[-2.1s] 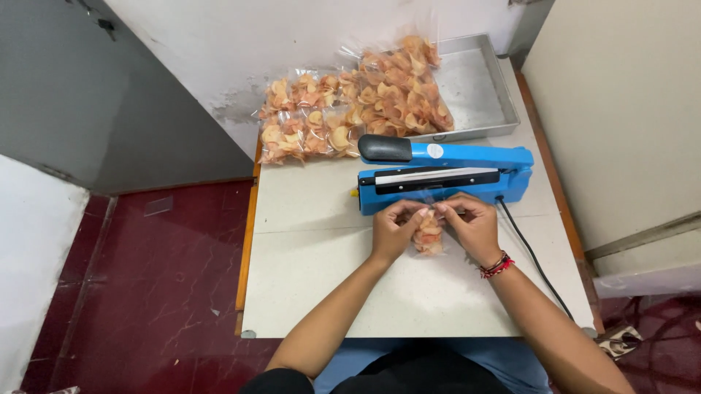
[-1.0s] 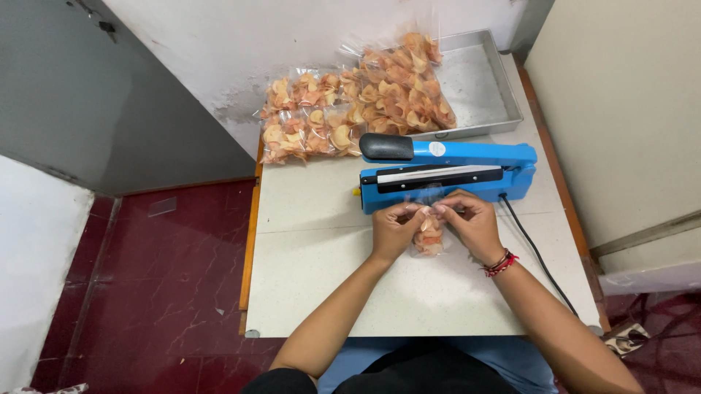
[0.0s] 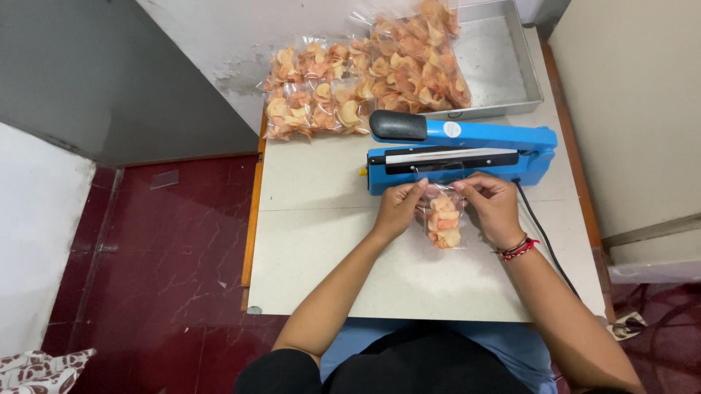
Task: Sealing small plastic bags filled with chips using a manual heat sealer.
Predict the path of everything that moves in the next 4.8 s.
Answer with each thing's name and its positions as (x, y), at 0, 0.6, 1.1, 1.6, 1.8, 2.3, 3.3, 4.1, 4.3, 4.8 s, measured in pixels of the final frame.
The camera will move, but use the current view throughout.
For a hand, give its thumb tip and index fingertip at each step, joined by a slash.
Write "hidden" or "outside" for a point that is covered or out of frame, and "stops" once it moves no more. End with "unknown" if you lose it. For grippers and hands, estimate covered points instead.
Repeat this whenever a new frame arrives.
small clear bag of chips: (442, 217) (448, 212) (448, 212) (446, 202) (444, 198) (444, 193) stops
left hand: (428, 180)/(436, 187) (434, 185)/(438, 184) (440, 196)/(440, 187) (445, 202)/(444, 203) (444, 196)/(442, 200) (441, 186)/(441, 199) (445, 187)/(444, 192) (441, 189)/(440, 194) (441, 193)/(438, 199) (443, 192)/(438, 204)
right hand: (454, 182)/(454, 183) (459, 179)/(460, 178) (459, 180)/(460, 177) (472, 172)/(465, 169) (485, 168)/(471, 176) (509, 117)/(509, 97) (462, 110)/(485, 138) (457, 113)/(485, 141) stops

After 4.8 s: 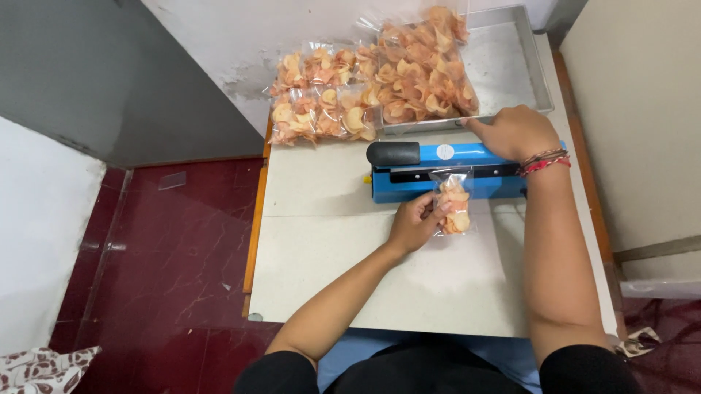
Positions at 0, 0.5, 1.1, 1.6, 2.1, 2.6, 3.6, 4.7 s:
left hand: (450, 202)/(444, 214) (437, 195)/(441, 215) (423, 190)/(439, 212) (418, 187)/(446, 209) (417, 186)/(448, 203) (425, 190)/(445, 204) (448, 203)/(447, 210) (451, 204)/(448, 211)

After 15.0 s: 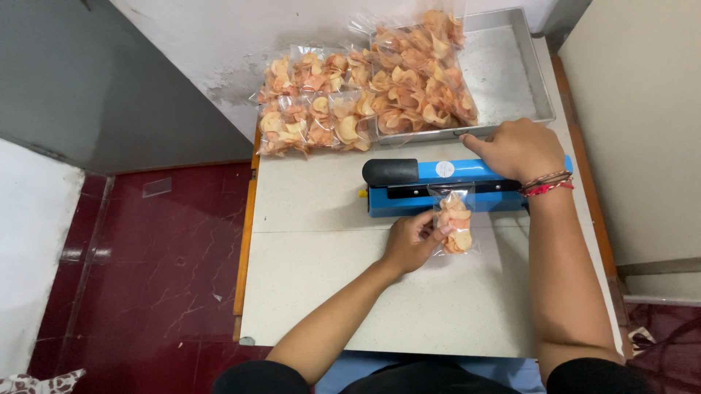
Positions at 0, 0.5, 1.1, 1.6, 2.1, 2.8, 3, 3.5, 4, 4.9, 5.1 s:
small clear bag of chips: (455, 222) (455, 221) (455, 222) (448, 232) (450, 236) (447, 229) (448, 228) (449, 220) stops
left hand: (453, 226)/(447, 228) (457, 234)/(446, 229) (454, 237)/(452, 223) (453, 246)/(441, 237) (452, 247)/(446, 231) (450, 244)/(438, 236) (451, 244)/(435, 240) (440, 223)/(447, 229) (443, 224)/(451, 222) (444, 220)/(446, 229) (444, 221)/(447, 227)
right hand: (466, 135)/(498, 171) (468, 134)/(499, 171) (482, 121)/(492, 122) (450, 224)/(446, 215) (449, 213)/(449, 225) (469, 214)/(472, 208) (488, 201)/(496, 222) (488, 114)/(499, 102) (463, 127)/(473, 158) (462, 137)/(488, 173) (455, 141)/(480, 168)

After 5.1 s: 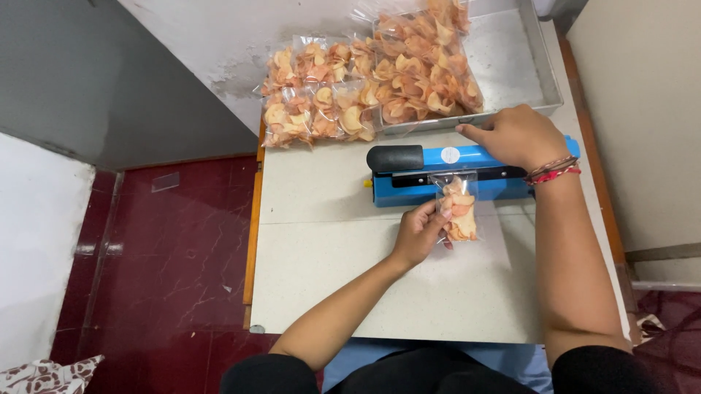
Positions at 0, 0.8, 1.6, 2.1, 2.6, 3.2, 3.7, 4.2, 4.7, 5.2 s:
small clear bag of chips: (458, 208) (457, 209) (458, 209) (458, 209) (460, 209) (458, 218) (458, 223) (460, 225) stops
left hand: (451, 208)/(454, 215) (455, 211)/(455, 219) (452, 210)/(453, 220) (453, 209)/(453, 219) (455, 215)/(460, 215) (453, 231)/(443, 231) (457, 239)/(449, 233) stops
right hand: (461, 127)/(487, 155) (460, 130)/(487, 154) (458, 127)/(487, 153) (462, 130)/(486, 152) (476, 112)/(521, 140) (463, 189)/(461, 178) (480, 191)/(475, 206) (473, 196)/(468, 204) (451, 204)/(453, 203) (462, 188)/(461, 193)

